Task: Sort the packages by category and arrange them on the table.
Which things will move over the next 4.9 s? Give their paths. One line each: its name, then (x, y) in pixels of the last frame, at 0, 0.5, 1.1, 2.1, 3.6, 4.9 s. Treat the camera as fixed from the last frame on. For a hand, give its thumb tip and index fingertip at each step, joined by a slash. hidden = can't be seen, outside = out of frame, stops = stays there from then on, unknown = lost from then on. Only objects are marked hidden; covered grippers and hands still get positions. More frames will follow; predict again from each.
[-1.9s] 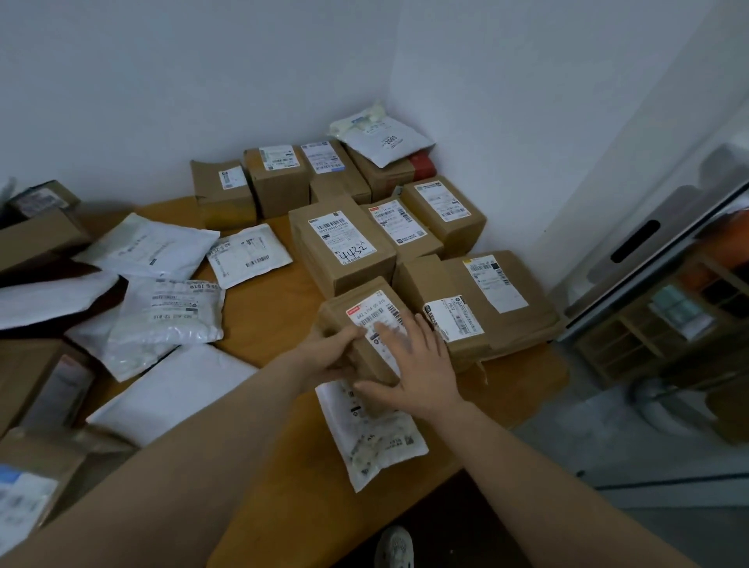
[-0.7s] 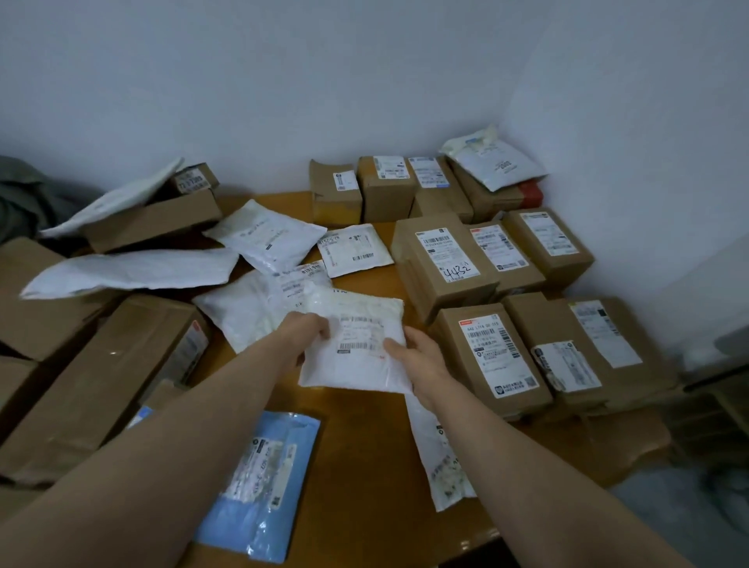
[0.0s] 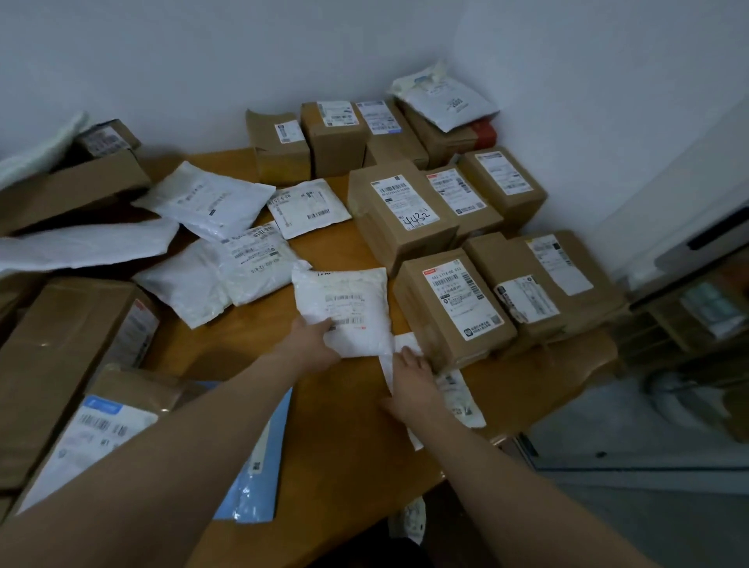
puffy white square mailer: (343, 310) (356, 316) (356, 321) (356, 321) hidden hidden
flat white mailer with yellowish tape patch: (439, 392) (403, 368) (416, 396) (426, 405) hidden hidden
blue mailer: (255, 457) (255, 457) (229, 435) (279, 400) hidden hidden
long box with blue-tabbed label: (105, 433) (105, 433) (105, 433) (168, 484) hidden hidden
white mailer with yellowish end strip: (41, 155) (41, 155) (41, 155) (41, 155) (10, 145) outside
flat box with red-printed tape: (70, 191) (70, 191) (70, 191) (70, 191) (103, 191) (184, 197)
tiny cardboard box: (108, 139) (108, 139) (108, 139) (108, 139) (108, 139) (175, 114)
left hand: (337, 353)/(330, 317) (354, 367)/(341, 332) (297, 429)/(242, 386) (196, 400)/(56, 400) (20, 194)/outside outside
right hand: (383, 399)/(397, 350) (423, 387)/(432, 399) (359, 419)/(356, 411) (275, 438)/(286, 418) (125, 140)/(160, 150) (178, 113)/(206, 129)

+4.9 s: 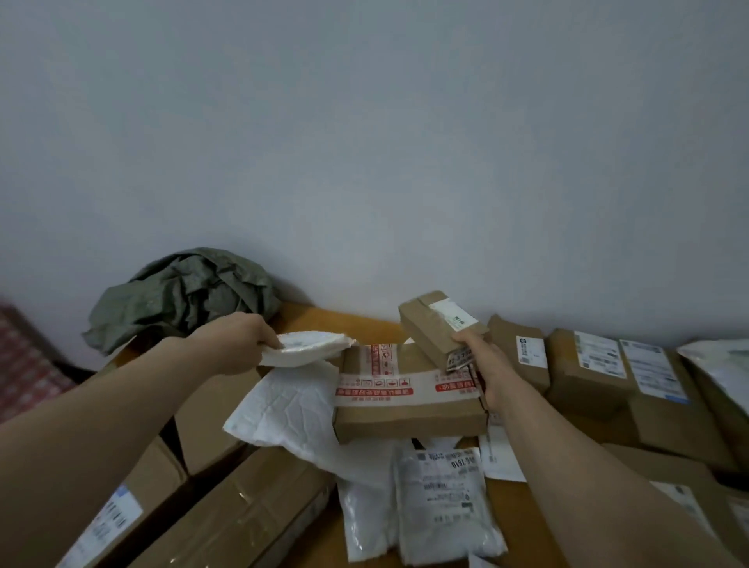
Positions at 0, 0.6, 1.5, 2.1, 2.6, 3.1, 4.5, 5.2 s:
white mailer with yellowish end strip: (304, 347) (317, 402) (350, 400) (350, 400) (350, 400) (343, 394) (393, 401) (393, 401)
flat box with red-printed tape: (410, 392) (418, 294) (341, 314) (345, 317) (346, 318) (341, 322) (392, 338) (373, 341)
tiny cardboard box: (442, 329) (376, 307) (422, 329) (443, 346) stops
white plastic mailer bag: (424, 398) (424, 398) (424, 398) (422, 390) (458, 365) (470, 385) (470, 385) hidden
tall box with diamond sticker: (217, 416) (217, 416) (217, 416) (217, 416) (217, 416) (217, 416) (217, 416) (222, 384)
left hand: (254, 344)/(287, 347) (281, 368)/(277, 381) (378, 359)/(373, 314) (381, 358)/(381, 328) (393, 374)/(350, 311) (347, 354)/(303, 315) (340, 351)/(327, 334) (279, 384)/(195, 373)
right hand: (446, 334)/(459, 341) (387, 350)/(411, 304) (422, 336)/(450, 344) (416, 400)/(452, 372) (473, 339)/(474, 341) (358, 391)/(374, 385) (390, 371)/(397, 352) (293, 392)/(288, 404)

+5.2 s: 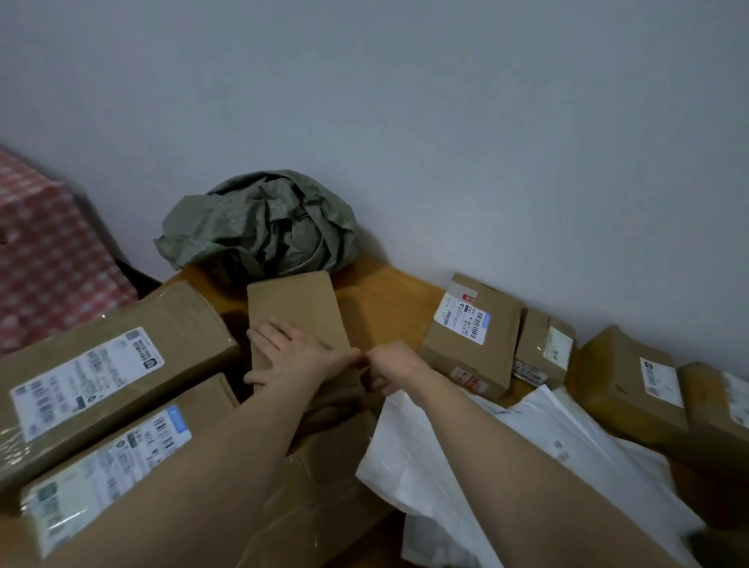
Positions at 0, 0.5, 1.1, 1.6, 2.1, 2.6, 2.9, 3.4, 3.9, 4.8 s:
large white bubble mailer: (424, 474) (424, 474) (424, 474) (424, 474) (424, 474) (424, 474) (424, 474) (424, 474) (424, 474) (442, 476)
tall box with diamond sticker: (301, 334) (381, 295) (400, 278) (409, 279) (417, 275) stops
long taped box with red-cornered label: (322, 492) (322, 492) (322, 492) (322, 492) (287, 510) (327, 419) (308, 348) (329, 275) (353, 276) (351, 264)
left hand: (360, 349)/(270, 312) (366, 282)/(372, 288) (400, 303)/(359, 260) (319, 313)/(305, 268) (245, 417)/(230, 362) (300, 480)/(293, 352) (275, 374)/(272, 376) (321, 251)/(314, 282) (346, 256)/(326, 248) (410, 416)/(388, 399)
right hand: (372, 361)/(362, 371) (413, 281)/(388, 286) (412, 294)/(414, 285) (366, 328)/(359, 298) (336, 558)/(281, 441) (349, 454)/(309, 351) (390, 281)/(417, 272) (393, 313)/(392, 270) (399, 309)/(397, 280) (415, 489)/(419, 386)

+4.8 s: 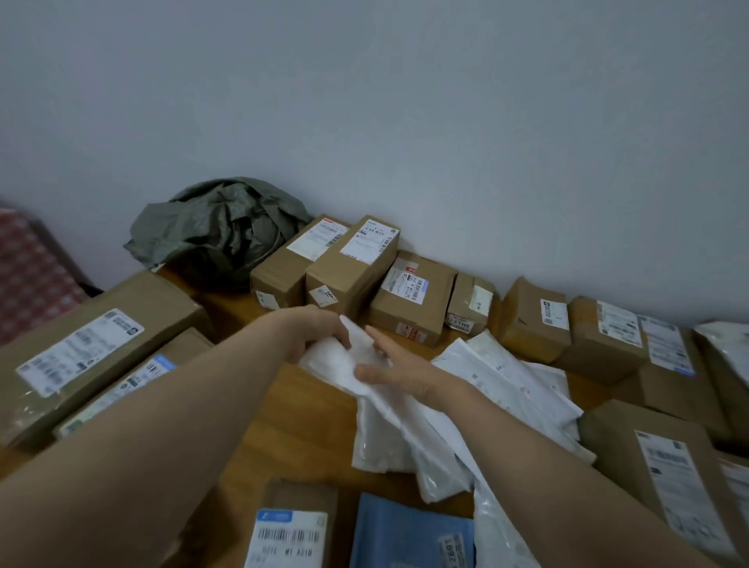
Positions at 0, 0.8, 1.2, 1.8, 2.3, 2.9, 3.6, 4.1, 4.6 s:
long box with blue-tabbed label: (293, 527) (293, 527) (293, 527) (293, 527) outside outside stops
white mailer with yellowish end strip: (491, 392) (491, 392) (486, 414) (467, 418) (466, 425) stops
large white bubble mailer: (374, 381) (317, 350) (311, 348) (306, 352) stops
small taped cardboard box: (123, 552) (123, 552) (123, 552) (123, 552) (123, 552) outside outside outside outside
left hand: (349, 345)/(335, 339) (282, 335)/(252, 325) (359, 405)/(351, 364) (378, 462)/(350, 402) (305, 558)/(248, 446) outside/(67, 484) outside outside outside
right hand: (344, 374)/(359, 329) (403, 340)/(410, 311) (425, 470)/(443, 385) (425, 429)/(435, 384) (304, 540)/(286, 496) (170, 476)/(173, 433) outside outside outside

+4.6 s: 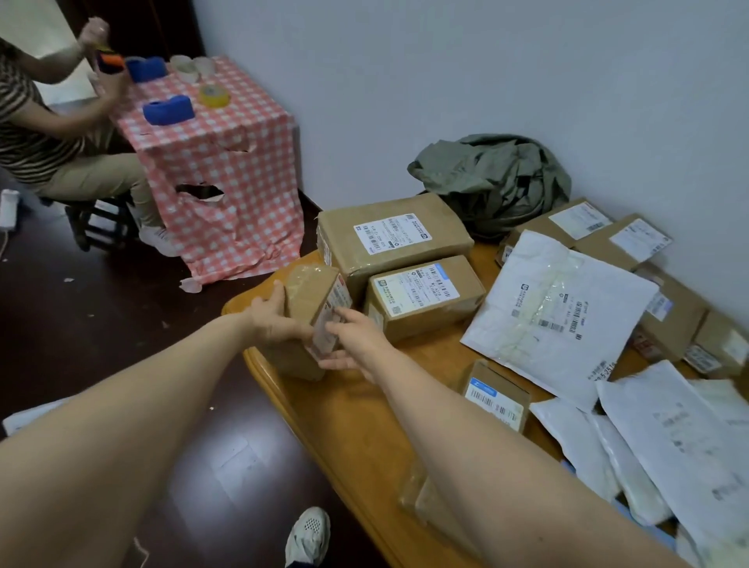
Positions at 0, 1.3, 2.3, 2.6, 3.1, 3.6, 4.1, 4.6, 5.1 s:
blue mailer: (533, 555) (533, 555) outside (471, 500) (446, 494) stops
long box with blue-tabbed label: (468, 445) (353, 408) (361, 321) stops
white mailer with yellowish end strip: (681, 451) (681, 451) (681, 451) (681, 451) (677, 466) (706, 502) stops
small taped cardboard box: (307, 320) (290, 296) (332, 293) hidden hidden hidden hidden hidden hidden
small white mailer marked 2005: (573, 443) (573, 443) (573, 443) (577, 451) (532, 437) (512, 420) (523, 410) (517, 406) (518, 395)
glossy translucent mailer marked 7610: (630, 471) (630, 471) (630, 471) (630, 471) (630, 471) (608, 456) (626, 475) (617, 473) (551, 554)
left hand: (314, 335)/(275, 278) (313, 339)/(309, 282) (541, 454)/(550, 442) (586, 477)/(596, 433) (559, 520)/(590, 468) (510, 459)/(532, 386) (545, 376)/(519, 326) (466, 491)/(519, 428) (569, 522)/(566, 465)
right hand: (327, 327)/(332, 311) (317, 389)/(405, 342) outside (622, 524)/(611, 510) (640, 522)/(665, 484) (588, 512)/(606, 486) (546, 504)/(557, 521) (587, 502)/(594, 480) outside

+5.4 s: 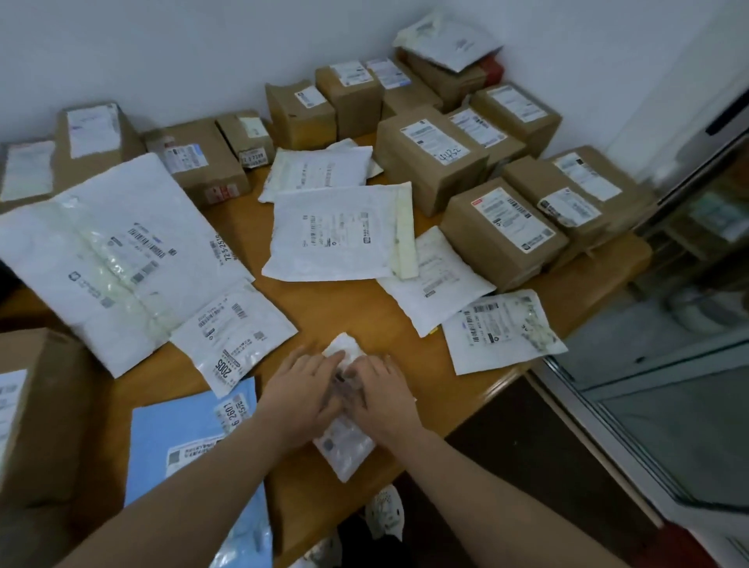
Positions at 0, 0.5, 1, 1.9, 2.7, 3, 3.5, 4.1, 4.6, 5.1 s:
puffy white square mailer: (435, 281) (448, 275) (420, 297) (439, 308) stops
flat white mailer with yellowish tape patch: (501, 331) (479, 345) (447, 371) (447, 371) (447, 371) (447, 371) hidden hidden hidden hidden
white mailer with yellowish end strip: (339, 232) (339, 232) (333, 238) (320, 256) (379, 248) (332, 290) (326, 265) stops
large white bubble mailer: (123, 258) (123, 258) (123, 258) (123, 258) (123, 258) (123, 258) (123, 258) (123, 258) (107, 260) (121, 227)
white plastic mailer bag: (316, 171) (316, 171) (316, 171) (316, 171) (316, 171) (316, 171) (311, 177) (362, 189) (368, 219) (368, 219)
small flat white envelope: (357, 156) (357, 156) (357, 156) (357, 156) (357, 156) (357, 156) (357, 156) (357, 156) (333, 162) (321, 167)
left hand: (340, 393)/(343, 355) (443, 294)/(454, 268) (402, 274)/(403, 250) (371, 305)/(323, 243) (290, 239)/(278, 247) (330, 253)/(308, 222) (340, 269)/(336, 242) (291, 220)/(275, 205) (244, 229)/(154, 200) (198, 174)/(162, 168)
right hand: (350, 385)/(345, 375) (453, 356)/(458, 342) (437, 300)/(425, 277) (368, 245)/(370, 233) (416, 226)/(405, 219) (371, 246)/(372, 242) (348, 204)/(322, 175) (369, 207)/(377, 208) (326, 183)/(338, 174) (311, 187)/(316, 164)

